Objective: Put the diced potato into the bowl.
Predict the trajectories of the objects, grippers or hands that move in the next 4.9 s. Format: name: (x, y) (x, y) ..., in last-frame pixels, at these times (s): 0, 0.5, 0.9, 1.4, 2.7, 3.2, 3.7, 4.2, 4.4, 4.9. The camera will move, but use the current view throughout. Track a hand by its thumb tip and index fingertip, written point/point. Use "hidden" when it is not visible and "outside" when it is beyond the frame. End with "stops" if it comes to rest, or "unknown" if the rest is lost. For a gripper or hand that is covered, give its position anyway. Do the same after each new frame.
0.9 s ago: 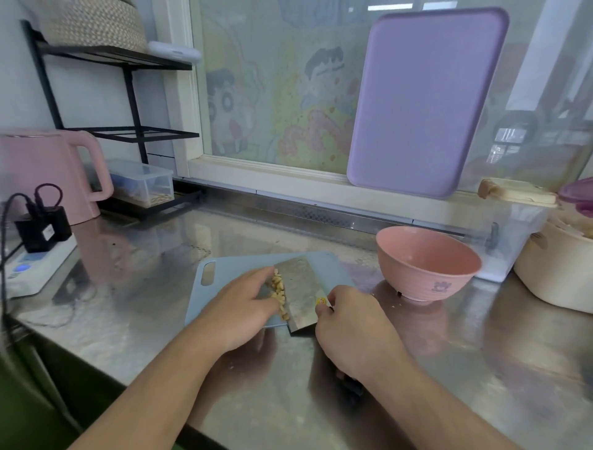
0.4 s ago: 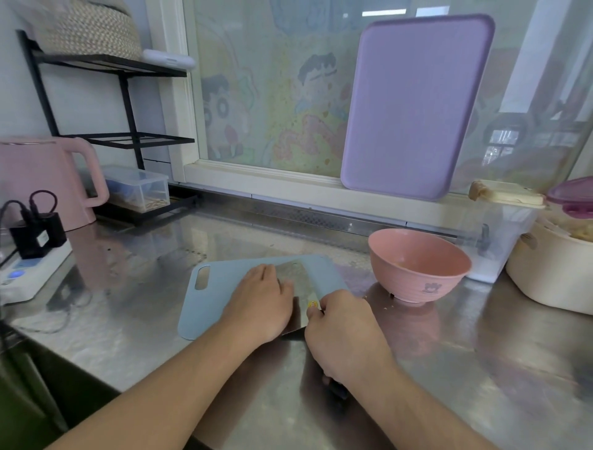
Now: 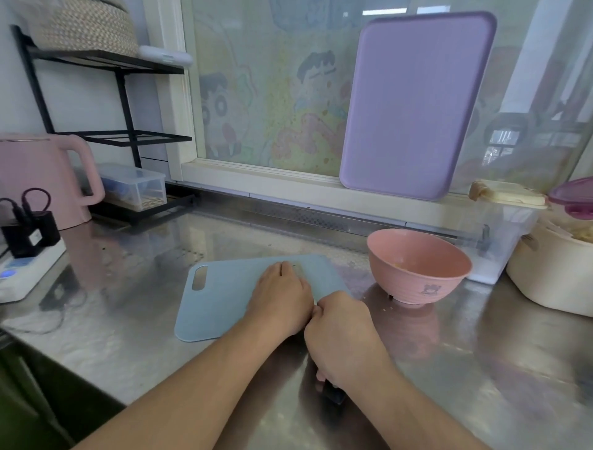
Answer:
cleaver with black handle: (315, 308) (302, 302) (295, 305) (298, 305) (295, 302) (295, 304) (294, 302) (294, 299) (295, 295) (306, 286)
pile of diced potato: (277, 296) (282, 296) (278, 297) (281, 296) (277, 291) (276, 292) (275, 289) (277, 284) (279, 281) (288, 269)
left hand: (293, 280)/(290, 284) (257, 267)/(269, 255) (267, 252)/(279, 256) (256, 254)/(267, 246) (249, 246)/(260, 232) (247, 245)/(256, 229) (250, 243)/(260, 228) (256, 230)/(256, 228) (254, 236)/(252, 229) (248, 238)/(257, 240)
right hand: (325, 319)/(317, 334) (316, 301)/(318, 318) (308, 302)/(311, 320) (315, 303)/(316, 326) (316, 302)/(311, 324) (314, 304)/(307, 326) (314, 299)/(307, 318) (313, 299)/(305, 315) (317, 301)/(307, 315) (326, 295)/(316, 309)

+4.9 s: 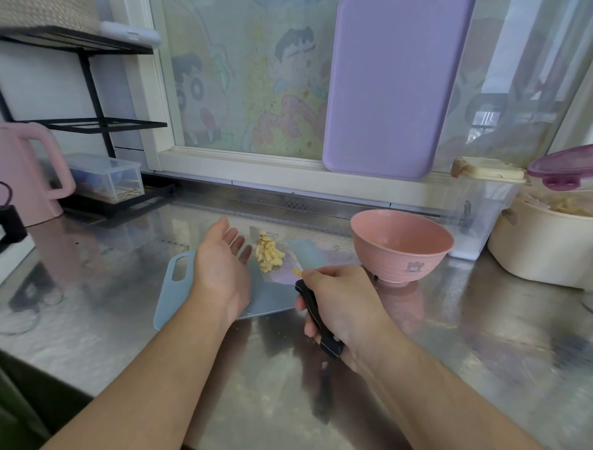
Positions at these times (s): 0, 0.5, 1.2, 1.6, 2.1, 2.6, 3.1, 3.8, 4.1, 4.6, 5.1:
cleaver with black handle: (288, 270) (299, 256) (443, 225) (451, 233) (451, 231) (449, 229) (447, 229) (446, 226) (447, 226) (451, 224) (453, 222)
pile of diced potato: (269, 253) (280, 241) (420, 214) (425, 221) (430, 218) (423, 229) (420, 237) hidden hidden hidden (384, 248)
left hand: (227, 224)/(237, 226) (212, 228)/(230, 225) (361, 145)/(370, 144) (374, 161)/(387, 162) (369, 169)/(381, 170) (435, 194)/(443, 177) (424, 210)/(440, 218) (403, 224)/(410, 229) (405, 226)/(415, 223) (386, 229)/(408, 231) (377, 202)/(376, 194)
right hand: (309, 278)/(300, 292) (313, 262)/(310, 280) (466, 240)/(461, 260) (471, 241)/(462, 258) (471, 240)/(461, 254) (467, 239)/(455, 243) (466, 236)/(454, 238) (467, 235)/(459, 235) (466, 234)/(459, 236) (473, 232)/(465, 234) (478, 233)/(465, 245)

